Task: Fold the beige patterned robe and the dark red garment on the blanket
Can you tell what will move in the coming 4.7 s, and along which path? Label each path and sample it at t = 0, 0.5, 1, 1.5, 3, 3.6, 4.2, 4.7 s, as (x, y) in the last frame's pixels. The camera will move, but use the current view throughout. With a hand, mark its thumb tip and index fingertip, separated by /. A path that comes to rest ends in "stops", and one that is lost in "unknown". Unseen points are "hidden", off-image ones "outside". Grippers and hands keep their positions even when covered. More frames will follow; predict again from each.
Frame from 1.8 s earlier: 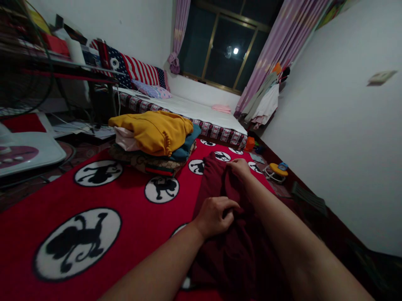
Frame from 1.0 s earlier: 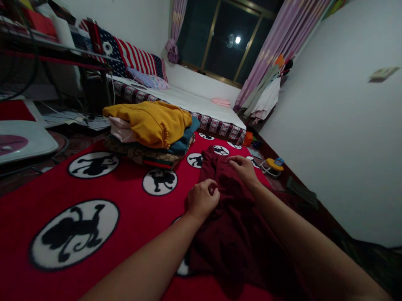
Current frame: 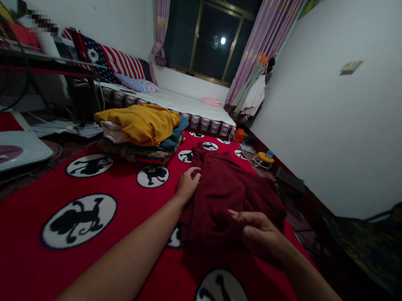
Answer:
dark red sweatshirt: (229, 192) (226, 200) (221, 204) (220, 199) (232, 205) (233, 206) (231, 199) (228, 198)
left hand: (199, 175)/(201, 170) (203, 184)/(207, 178) (207, 185)/(214, 185) (199, 182)/(203, 178) (202, 223)/(217, 219) (188, 262)/(216, 263) (208, 177)/(201, 166) (200, 205)/(206, 201)

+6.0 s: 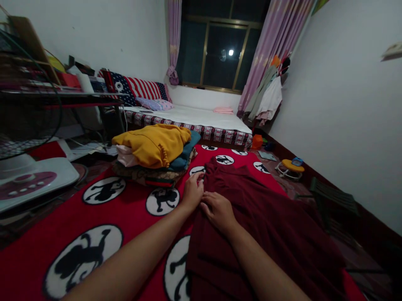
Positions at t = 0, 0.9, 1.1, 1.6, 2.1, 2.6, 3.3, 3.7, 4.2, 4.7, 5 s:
dark red sweatshirt: (251, 222) (255, 221) (255, 221) (254, 221) (255, 224) (256, 224) (256, 226) (254, 223) (253, 223) (252, 237) (250, 240)
left hand: (200, 181)/(205, 172) (208, 160)/(210, 159) (209, 156)/(211, 153) (211, 161)/(211, 153) (212, 171)/(212, 170) (210, 165)/(214, 164) (219, 173)/(222, 165) (220, 183)/(223, 175) (205, 207)/(211, 194) (215, 251)/(222, 242) (225, 281)/(226, 250)
right hand: (202, 203)/(198, 199) (203, 200)/(202, 206) (203, 200)/(202, 205) (203, 200)/(202, 205) (203, 200)/(202, 204) (203, 200)/(202, 204) (203, 200)/(203, 205) (205, 199)/(204, 204) (207, 198)/(207, 207) (238, 200)/(238, 191) (238, 201)/(238, 196)

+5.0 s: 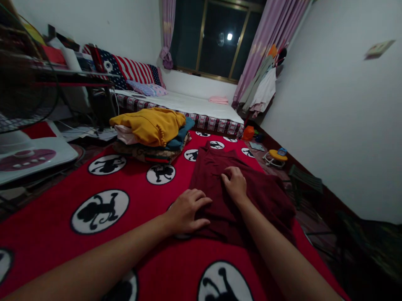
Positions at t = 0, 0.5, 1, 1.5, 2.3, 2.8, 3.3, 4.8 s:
dark red sweatshirt: (231, 201) (243, 194) (232, 200) (240, 195) (238, 202) (230, 193) (232, 197) (224, 197)
left hand: (210, 224)/(212, 206) (205, 214)/(208, 214) (207, 214)/(211, 211) (214, 206)/(209, 212) (222, 203)/(223, 189) unknown
right hand: (224, 175)/(225, 172) (197, 194)/(194, 194) (226, 177)/(224, 170) (206, 185)/(208, 173) (282, 204)/(281, 202) (244, 209)/(239, 206) (259, 202)/(260, 184) (269, 227)/(268, 214)

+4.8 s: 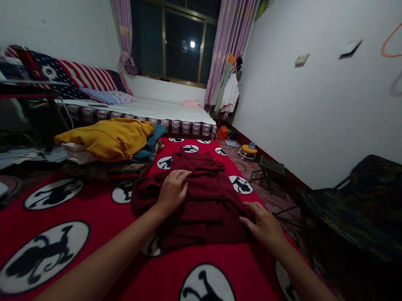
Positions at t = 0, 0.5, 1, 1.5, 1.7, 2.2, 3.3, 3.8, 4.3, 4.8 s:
dark red sweatshirt: (200, 199) (199, 200) (193, 194) (194, 195) (197, 195) (201, 191) (193, 196) (195, 195) (197, 193) (198, 187)
left hand: (187, 183)/(192, 174) (190, 173)/(185, 171) (186, 140)/(182, 137) (190, 184)/(194, 177) (198, 203)/(203, 198) (210, 201)/(211, 197) (218, 216)/(220, 217) (222, 216)/(223, 216) (223, 215)/(226, 212) (214, 197)/(218, 194)
right hand: (242, 216)/(240, 205) (241, 210)/(237, 210) (223, 195)/(220, 196) (216, 213)/(213, 214) (223, 214)/(220, 215) (219, 166)/(216, 162) (205, 158)/(205, 159) (214, 157)/(216, 158) (222, 171)/(225, 174) (223, 176)/(224, 178)

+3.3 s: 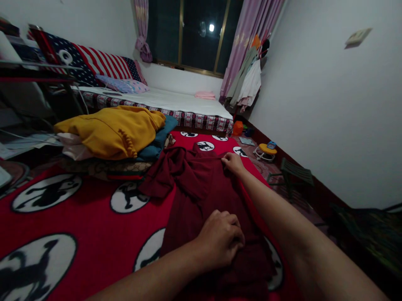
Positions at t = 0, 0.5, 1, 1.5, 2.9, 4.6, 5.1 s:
dark red sweatshirt: (207, 207) (209, 206) (212, 205) (214, 197) (213, 207) (209, 220) (212, 216)
left hand: (242, 247)/(245, 248) (247, 247)/(250, 248) (251, 250)/(255, 245) (238, 221)/(245, 217) (206, 184)/(204, 182) (183, 128)/(186, 127) (196, 186)/(198, 182)
right hand: (223, 159)/(223, 160) (234, 159)/(235, 160) (244, 177)/(247, 183) (245, 185)/(246, 187) (246, 218)/(239, 211) (243, 186)/(237, 178) (230, 195)/(230, 187)

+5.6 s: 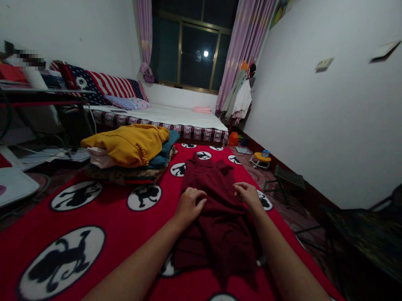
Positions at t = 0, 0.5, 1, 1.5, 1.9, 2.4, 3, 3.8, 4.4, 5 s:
dark red sweatshirt: (215, 216) (217, 215) (212, 214) (213, 212) (213, 214) (211, 213) (212, 203) (214, 213) (215, 213) (209, 211)
left hand: (205, 199)/(207, 196) (211, 207)/(211, 206) (190, 187)/(185, 180) (193, 191)/(190, 186) (193, 193)/(195, 191) (197, 164)/(197, 162) (216, 240)/(220, 221) (220, 208)/(211, 218) (217, 198)/(206, 181) (193, 187)/(195, 178)
right hand: (235, 186)/(233, 186) (216, 162)/(219, 166) (213, 168)/(217, 171) (218, 181)/(217, 179) (216, 172)/(217, 173) (229, 158)/(229, 157) (236, 213)/(232, 203) (239, 225)/(228, 226) (215, 180)/(215, 172) (193, 167)/(192, 165)

